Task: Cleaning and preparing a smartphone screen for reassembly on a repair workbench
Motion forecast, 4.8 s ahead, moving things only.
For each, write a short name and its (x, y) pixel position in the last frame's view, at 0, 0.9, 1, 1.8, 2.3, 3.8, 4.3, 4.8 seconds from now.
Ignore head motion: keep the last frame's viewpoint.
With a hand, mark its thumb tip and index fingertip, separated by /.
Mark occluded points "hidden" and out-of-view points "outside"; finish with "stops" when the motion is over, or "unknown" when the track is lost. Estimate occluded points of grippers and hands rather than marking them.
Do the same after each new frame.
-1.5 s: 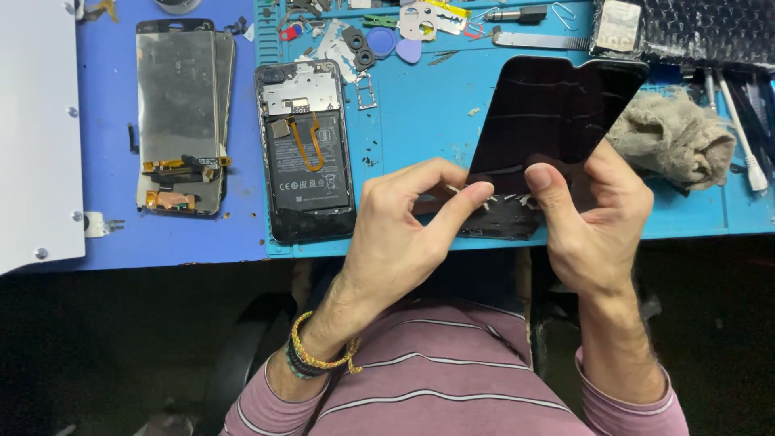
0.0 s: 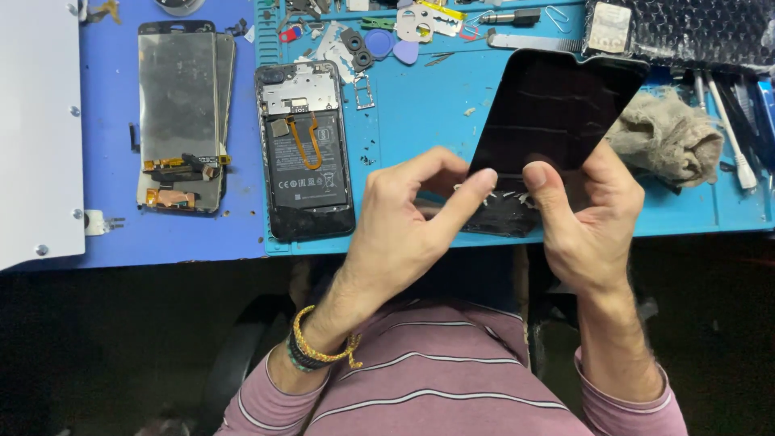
left hand: (492, 180)/(473, 192) (508, 187)/(470, 198) (497, 187)/(475, 197) (493, 194)/(463, 204) (472, 217)/(475, 191) (472, 196)/(472, 170) (462, 191)/(453, 209) (484, 197)/(465, 197)
right hand: (535, 164)/(539, 144) (537, 166)/(542, 150) (535, 163)/(539, 151) (534, 169)/(539, 142) (536, 171)/(540, 163) (532, 161)/(537, 133) (527, 160)/(533, 138) (533, 162)/(540, 137)

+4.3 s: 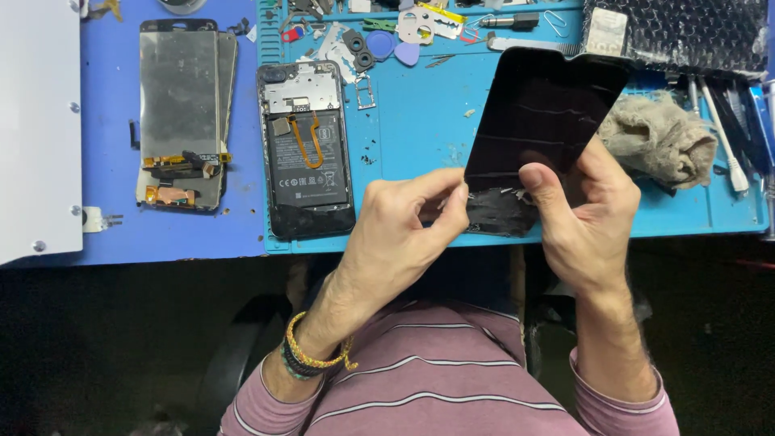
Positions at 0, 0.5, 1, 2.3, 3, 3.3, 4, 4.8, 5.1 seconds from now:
black smartphone screen panel: (535, 136) (538, 140) (534, 161) (526, 163) (549, 138) (547, 138) (546, 135) (630, 117) (642, 119)
left hand: (465, 191)/(456, 208) (486, 197)/(467, 197) (473, 211)/(486, 201) (473, 205)/(456, 226) (464, 194)/(473, 187) (482, 191)/(481, 186) (475, 190)/(472, 195) (494, 206)/(524, 158) (463, 179)/(496, 150)
right hand: (529, 161)/(534, 140) (534, 163)/(541, 139) (533, 176)/(530, 152) (526, 177)/(523, 152) (538, 162)/(544, 151) (539, 165)/(546, 145) (536, 163)/(543, 148) (628, 146)/(624, 119) (657, 146)/(642, 123)

